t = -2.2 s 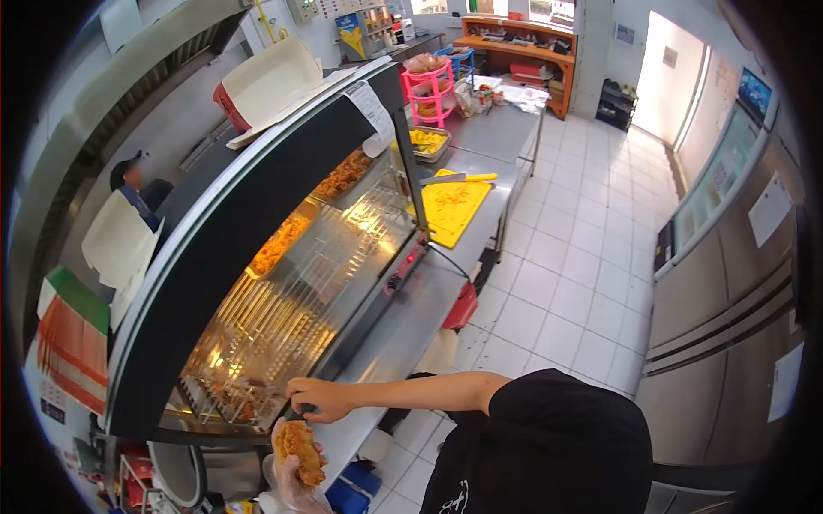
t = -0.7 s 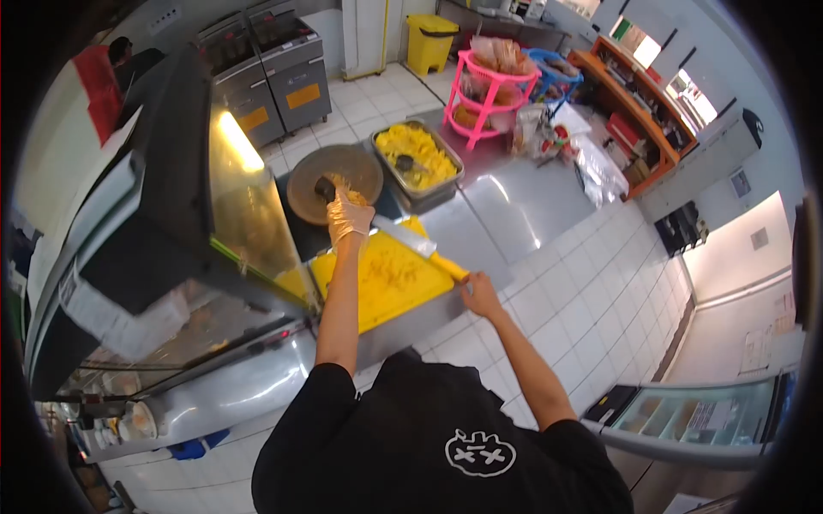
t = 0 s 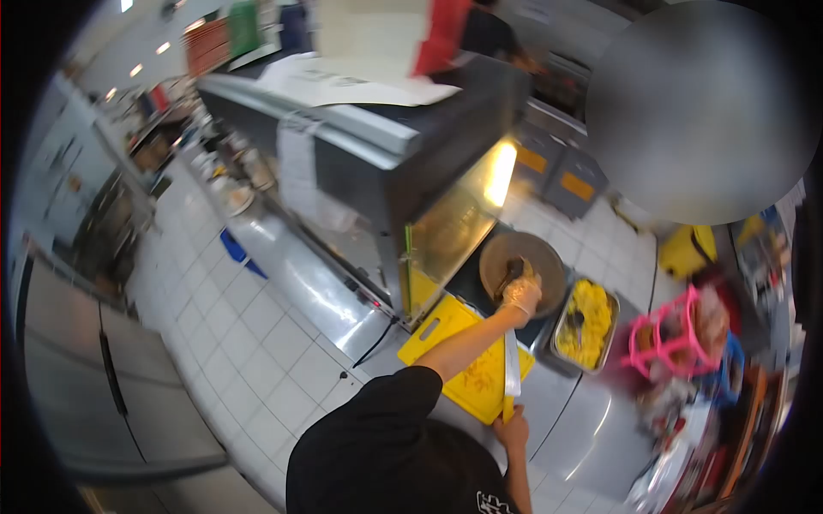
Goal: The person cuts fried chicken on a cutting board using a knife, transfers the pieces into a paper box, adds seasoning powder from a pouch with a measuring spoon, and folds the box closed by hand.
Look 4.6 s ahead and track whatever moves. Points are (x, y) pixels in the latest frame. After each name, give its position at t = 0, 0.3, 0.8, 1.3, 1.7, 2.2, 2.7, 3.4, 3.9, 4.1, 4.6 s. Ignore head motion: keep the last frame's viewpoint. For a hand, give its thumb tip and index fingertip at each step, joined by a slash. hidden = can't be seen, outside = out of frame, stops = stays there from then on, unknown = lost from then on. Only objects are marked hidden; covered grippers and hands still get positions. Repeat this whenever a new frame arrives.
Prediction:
yellow-handled knife: (512, 377) (521, 379) (503, 390) (489, 386) (492, 389) (490, 388) (487, 386) (482, 385) (473, 381) (476, 383) (499, 380)
smaller fried chicken piece: (525, 283) (524, 282) (482, 363) (489, 369) stops
larger fried chicken piece: (530, 274) (532, 274) (519, 296) stops
left hand: (530, 299)/(532, 276) (531, 289)/(533, 271) (496, 380)/(497, 350) (519, 335)/(515, 333) (529, 336)/(518, 338) (517, 340)/(509, 341) (523, 338)/(513, 341) (512, 337)/(506, 338) (499, 344)/(491, 344) (502, 340)/(494, 342) (529, 339)/(519, 338)
right hand: (497, 415)/(513, 410) (523, 416)/(526, 417) (509, 426)/(511, 424) (506, 413)/(510, 415) (508, 414)/(512, 415) (505, 412)/(510, 413) (504, 412)/(509, 413) (494, 412)/(501, 415) (486, 410)/(492, 413) (492, 410)/(498, 413) (514, 403)/(517, 407)

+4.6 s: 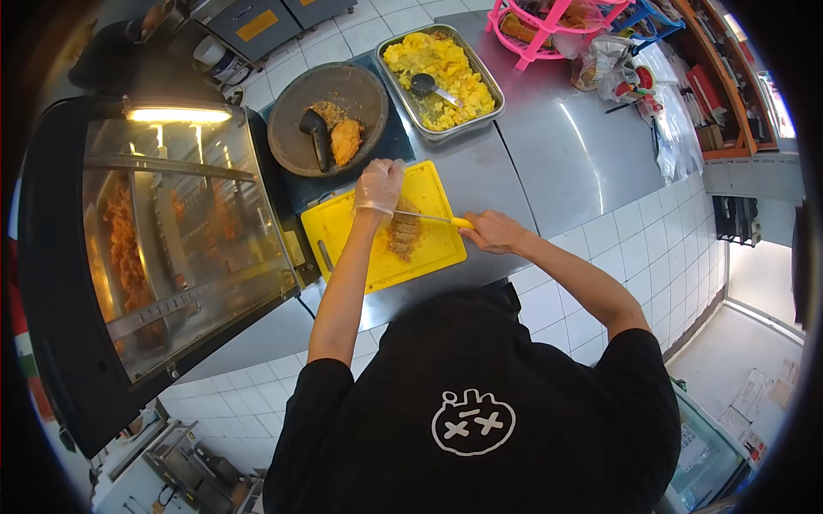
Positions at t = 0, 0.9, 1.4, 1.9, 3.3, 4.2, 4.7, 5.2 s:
yellow-handled knife: (427, 217) (428, 208) (451, 218) (450, 224) (412, 241) (409, 241) (407, 243) (448, 228)
left hand: (399, 162)/(393, 170) (405, 158)/(398, 166) (366, 190)/(361, 189) (425, 239)/(424, 210) (379, 177)/(372, 183) (368, 180)/(371, 176) (343, 181)/(358, 178) (419, 222)/(379, 206)
right hand: (461, 229)/(470, 224) (462, 218)/(469, 210) (486, 250)/(496, 244) (470, 267)/(474, 277) (444, 260)/(454, 252) (442, 263)/(453, 255) (443, 262)/(456, 254) (478, 267)/(479, 281)

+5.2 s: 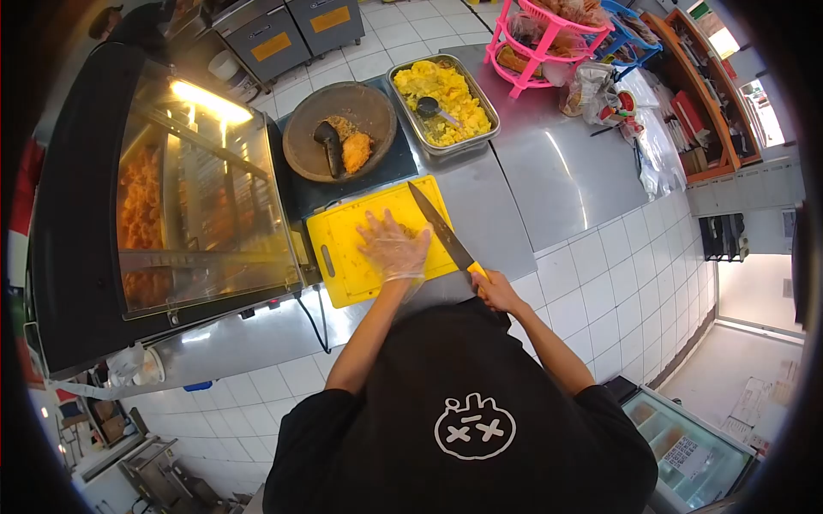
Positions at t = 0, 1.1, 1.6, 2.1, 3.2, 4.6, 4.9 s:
yellow-handled knife: (447, 236) (444, 227) (447, 216) (435, 239) (431, 243) (433, 250) (441, 230)
smaller fried chicken piece: (396, 240) (354, 244) stops
larger fried chicken piece: (356, 152) (355, 146) (413, 222) (414, 231) stops
left hand: (421, 227)/(384, 211) (366, 160)/(356, 149) (413, 239)/(419, 224) (406, 205)/(405, 192) (404, 180)/(398, 180) (403, 185)/(398, 174) (410, 170)/(404, 170)
right hand: (475, 273)/(477, 287) (472, 266)/(476, 279) (476, 256)/(478, 264) (467, 261)/(475, 257) (462, 262)/(473, 258) (461, 268)/(472, 264) (469, 246)/(479, 243)

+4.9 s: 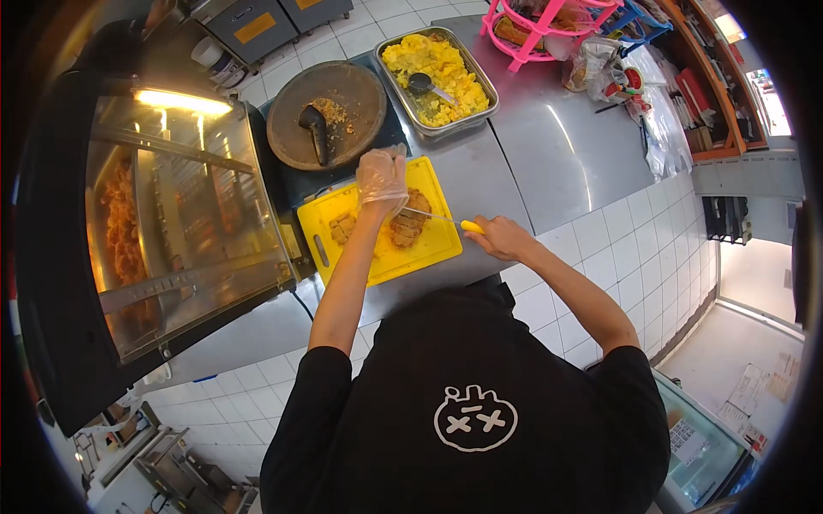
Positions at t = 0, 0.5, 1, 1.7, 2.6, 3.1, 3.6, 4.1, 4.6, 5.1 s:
yellow-handled knife: (437, 217) (430, 218) (437, 221) (436, 206) (462, 220) (455, 224) (420, 217) (417, 233) stops
left hand: (402, 154)/(396, 154) (402, 163)/(391, 168) (401, 160)/(391, 165) (406, 155)/(395, 160) (395, 195)/(390, 173) (428, 217)/(419, 196) (380, 218)/(370, 201) (392, 171)/(392, 166) stops
right hand: (467, 234)/(478, 229) (463, 239)/(472, 232) (466, 231)/(475, 223) (466, 220)/(474, 214) (488, 259)/(495, 260) (472, 262)/(476, 271) (454, 257)/(464, 259) (445, 257)/(456, 252) stops

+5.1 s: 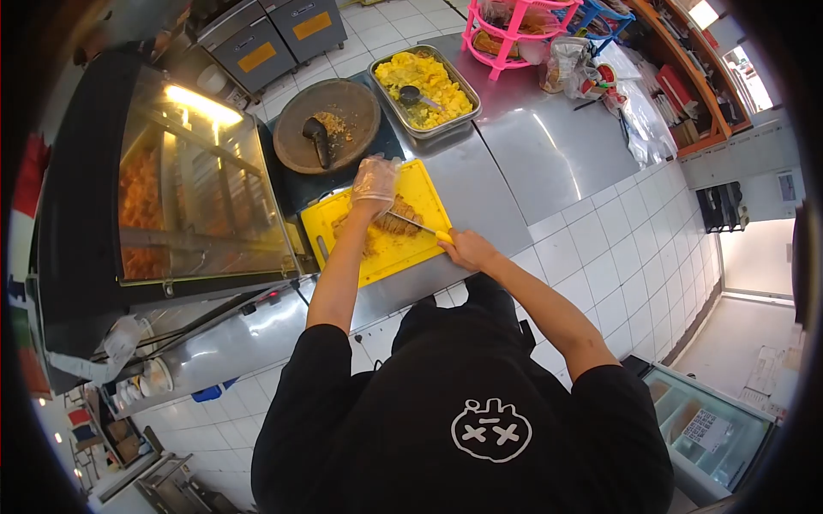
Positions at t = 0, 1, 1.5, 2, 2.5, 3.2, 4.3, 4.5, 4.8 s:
left hand: (392, 172)/(391, 167) (425, 434)/(425, 431) (396, 414)/(395, 405) (398, 441)/(399, 437) (402, 489)/(407, 482) (289, 464)/(294, 456) (289, 408)/(299, 406) stops
right hand: (440, 243)/(452, 242) (433, 244)/(445, 238) (467, 258)/(479, 227) (492, 357)/(497, 356) (413, 398)/(424, 392) (244, 348)/(244, 343) (247, 338)/(248, 334) (231, 335)/(233, 334) (233, 328)/(234, 325)

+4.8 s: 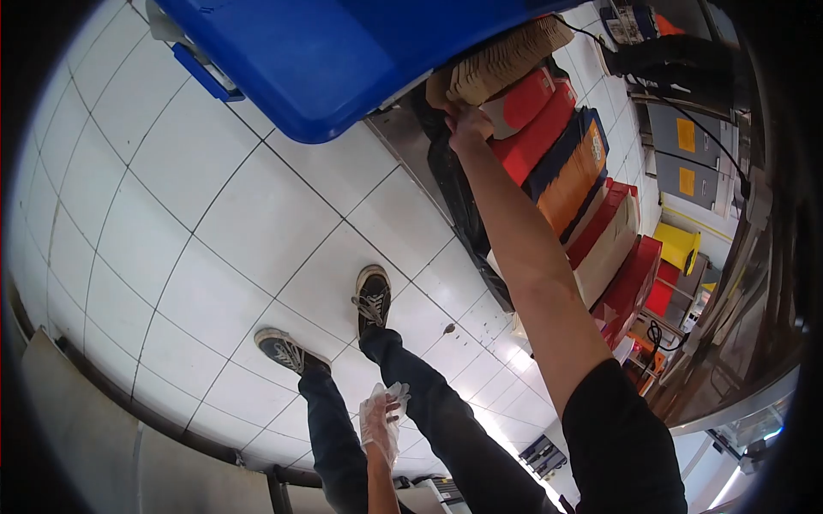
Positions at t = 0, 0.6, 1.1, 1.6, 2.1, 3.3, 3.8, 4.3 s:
brown paper box: (441, 91) (432, 129) (446, 131) (432, 244) outside (554, 492) (637, 439) (660, 428)
left hand: (378, 394)/(385, 393) (376, 398)/(385, 395) (377, 403)/(386, 400) (359, 432)/(364, 414) outside (644, 488)/(635, 486) (678, 459)/(675, 450) (678, 459)/(680, 444)
right hand: (463, 99)/(463, 98) (460, 136)/(466, 120) (478, 130)/(474, 112) (456, 256)/(447, 256) outside (558, 500)/(549, 500) (636, 453)/(633, 450) (657, 446)/(655, 442)

